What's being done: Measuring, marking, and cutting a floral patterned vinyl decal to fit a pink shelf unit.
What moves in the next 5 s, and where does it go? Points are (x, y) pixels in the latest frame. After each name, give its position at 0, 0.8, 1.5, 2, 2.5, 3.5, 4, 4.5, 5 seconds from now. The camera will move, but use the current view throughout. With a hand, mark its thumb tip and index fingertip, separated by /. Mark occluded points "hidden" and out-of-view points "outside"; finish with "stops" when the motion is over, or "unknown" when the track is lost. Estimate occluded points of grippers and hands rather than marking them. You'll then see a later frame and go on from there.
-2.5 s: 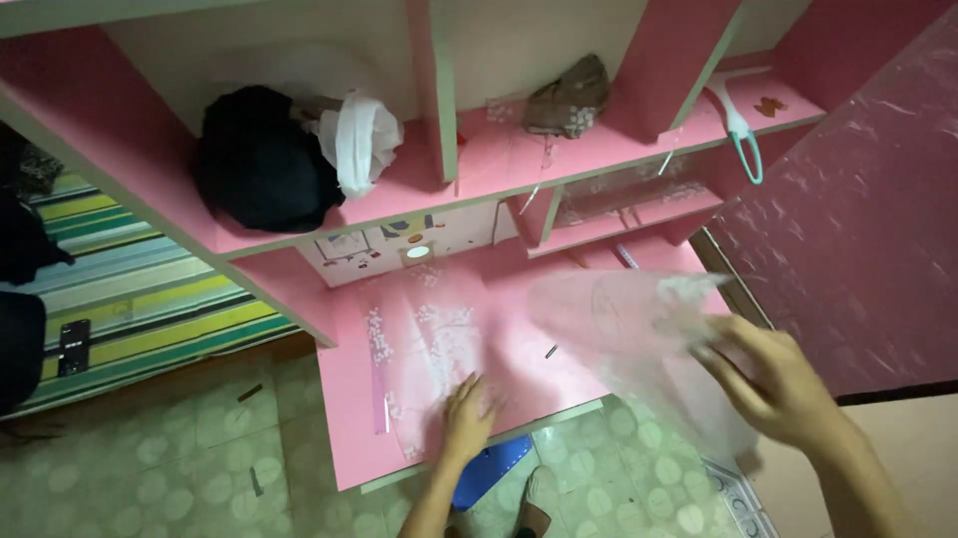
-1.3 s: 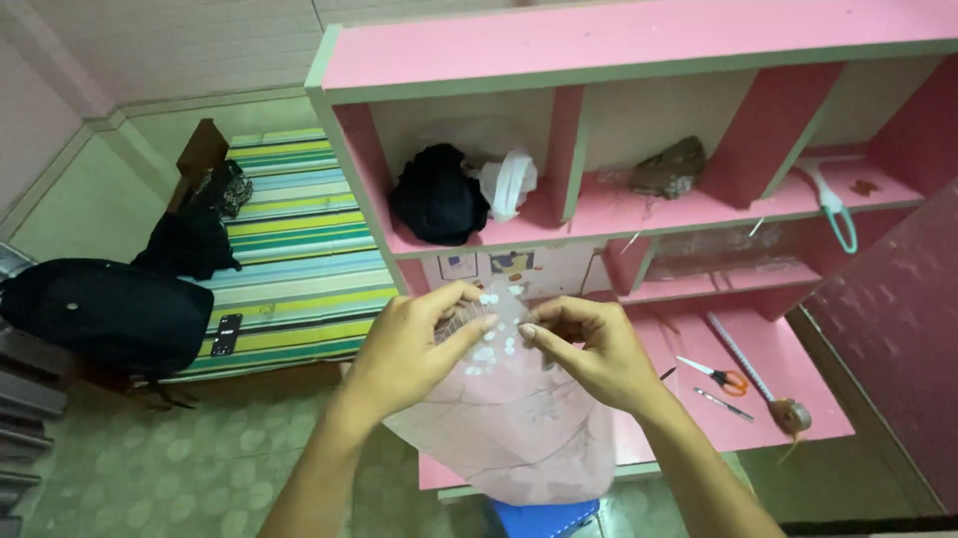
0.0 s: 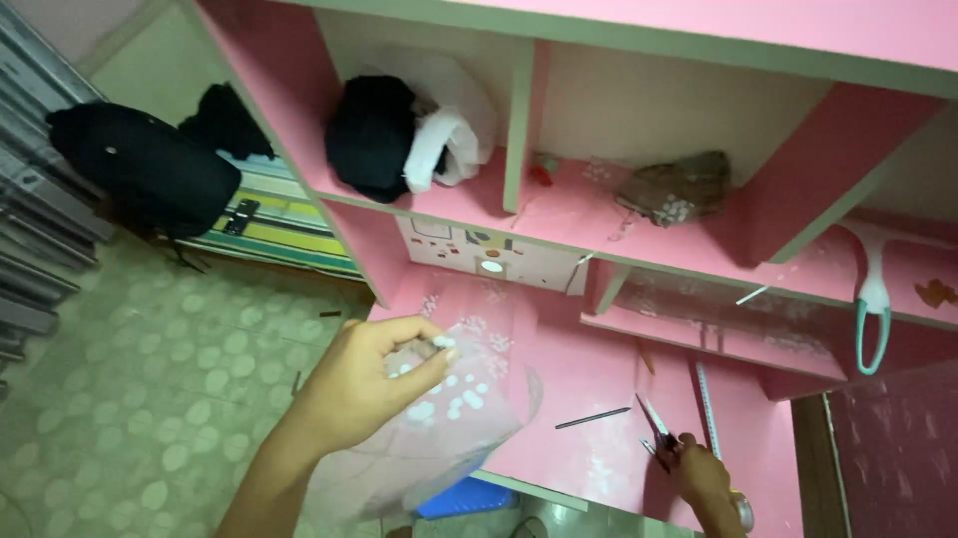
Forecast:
translucent floral vinyl sheet: (427, 426) outside outside outside outside outside outside outside outside
orange-handled scissors: (662, 433) (467, 439) (255, 529) (264, 515) (268, 496) (263, 492) (273, 428) (487, 341) (346, 409)
left hand: (445, 356)/(438, 366) (47, 524)/(79, 520) outside outside outside/(8, 362) outside outside outside outside/(51, 371)
right hand: (664, 448)/(679, 449) (367, 527)/(422, 351) outside/(198, 459) outside/(201, 462) outside/(208, 445) outside/(215, 455) outside (374, 391)/(391, 392) outside

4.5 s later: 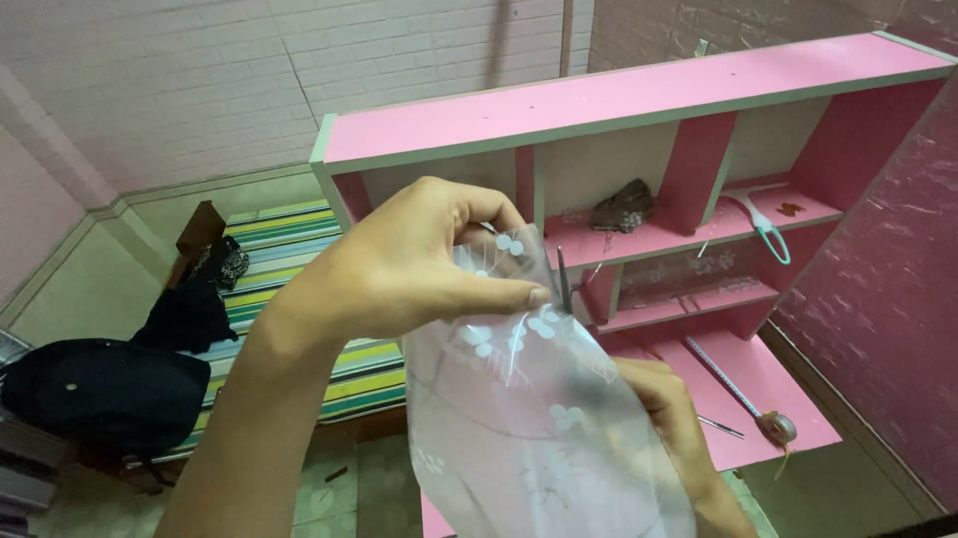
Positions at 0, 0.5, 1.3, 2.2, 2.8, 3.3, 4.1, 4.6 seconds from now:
translucent floral vinyl sheet: (531, 411) (534, 413) (530, 415) (518, 409) (515, 410) (508, 417) stops
left hand: (549, 299)/(525, 284) (553, 292)/(543, 292) (554, 295)/(536, 298) (542, 276)/(530, 296) (540, 271)/(527, 296) (547, 285)/(527, 311) (548, 294)/(521, 317) (547, 293)/(520, 315)
right hand: (511, 427)/(517, 429) outside (563, 388)/(594, 412) (569, 401)/(549, 373) (568, 391)/(545, 364) (572, 399)/(542, 361) (572, 394)/(541, 353) (569, 388)/(544, 352)

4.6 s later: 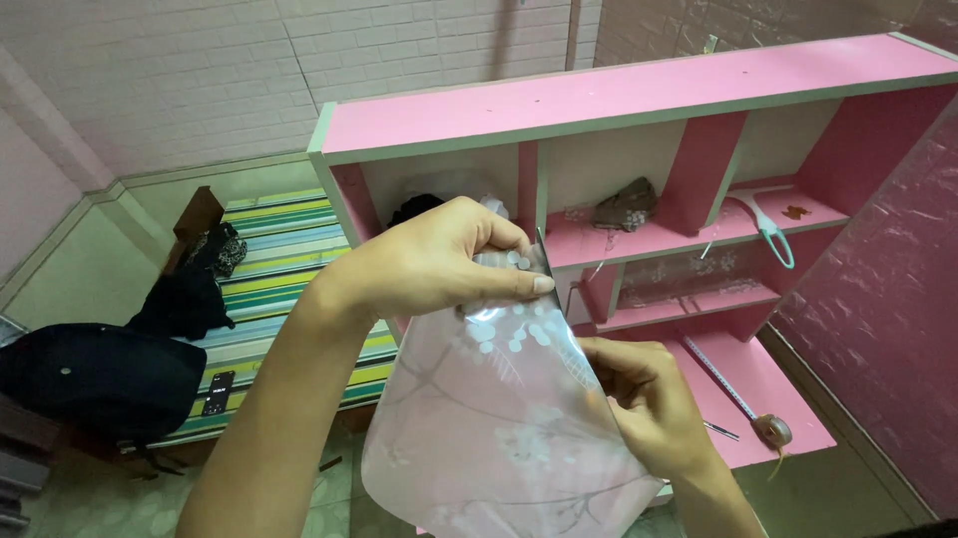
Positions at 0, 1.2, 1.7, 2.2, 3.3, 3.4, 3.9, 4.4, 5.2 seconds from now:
translucent floral vinyl sheet: (501, 415) (565, 371) (520, 367) (417, 477) (513, 448) (512, 461) (518, 478) (525, 460) (521, 427)
translucent floral vinyl sheet: hidden (566, 311) (566, 311) (566, 311) (552, 370) (553, 374) (531, 398) (527, 388) (613, 329)
orange-handled scissors: (573, 341) (709, 367) (692, 393) (681, 379) stops
left hand: (549, 288)/(521, 310) (528, 319)/(527, 323) (486, 386)/(488, 380) (308, 528)/(301, 522) (608, 514)/(613, 498) (600, 530)/(604, 517) outside (483, 512)/(484, 517) (477, 479)/(455, 472)
right hand: (569, 385)/(544, 347) (700, 378)/(706, 383) (688, 406)/(698, 408) (573, 428)/(574, 425) (605, 488)/(593, 488) (609, 484)/(592, 485) (582, 482)/(584, 489) (588, 475)/(601, 483) (675, 430)/(668, 423)

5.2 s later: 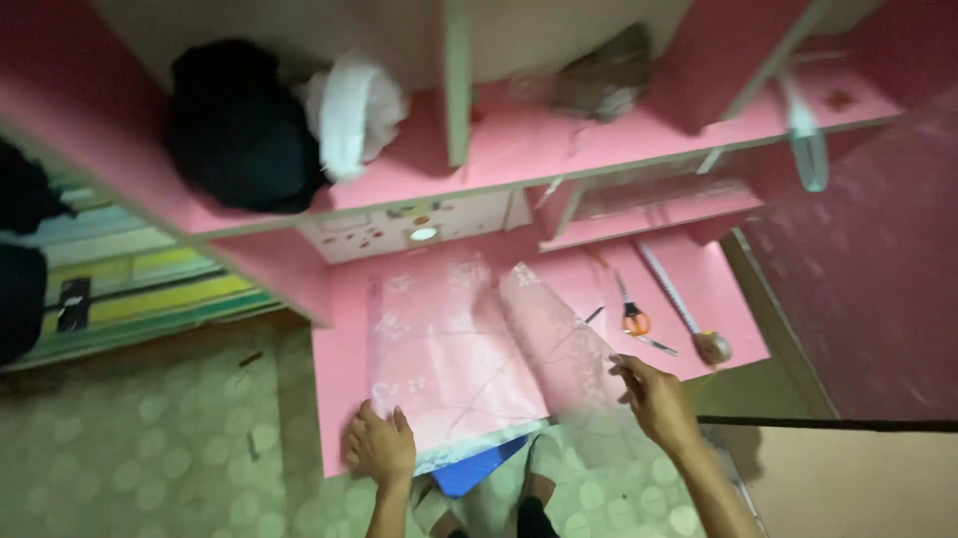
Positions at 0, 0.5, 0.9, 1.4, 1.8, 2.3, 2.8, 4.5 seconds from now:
translucent floral vinyl sheet: (569, 359) (767, 434) (919, 408) (908, 411) (787, 380) (801, 355) (817, 334) (640, 200)
left hand: (395, 411)/(369, 404) (584, 366)/(561, 339) (622, 345)/(632, 319) (632, 371)/(593, 281) (624, 368)/(563, 310) (649, 350)/(639, 342) (636, 288)/(643, 284) (605, 357)/(601, 338)
right hand: (619, 372)/(612, 361) (770, 370)/(755, 341) (765, 347)/(757, 343) (750, 323)/(735, 298) (758, 345)/(726, 307) (764, 322)/(755, 313) (783, 325)/(782, 311) (637, 163)/(644, 170)

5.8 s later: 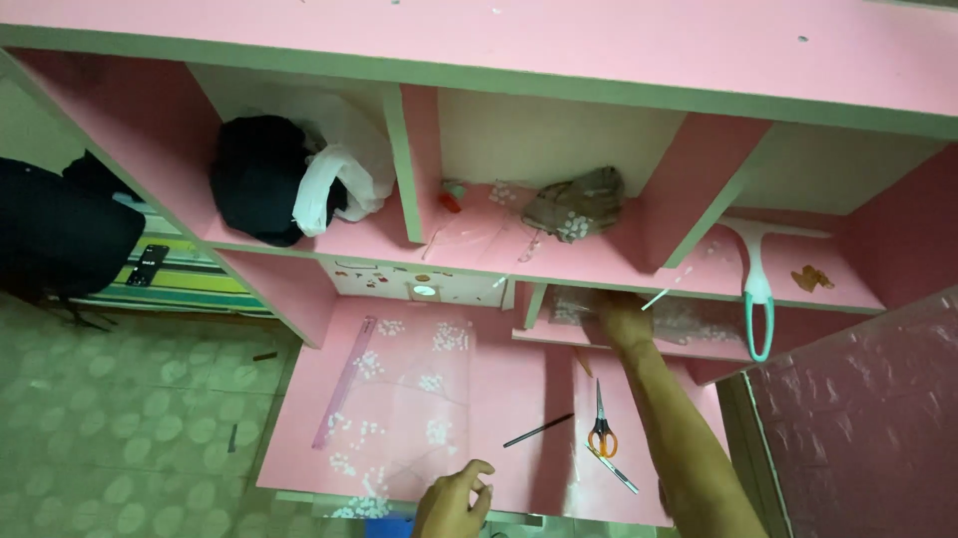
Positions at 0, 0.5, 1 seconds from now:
left hand: (485, 492)/(491, 476) (422, 508)/(428, 492) (329, 428)/(306, 418)
right hand: (597, 311)/(600, 306) (610, 323)/(598, 311) (473, 482)/(466, 450)

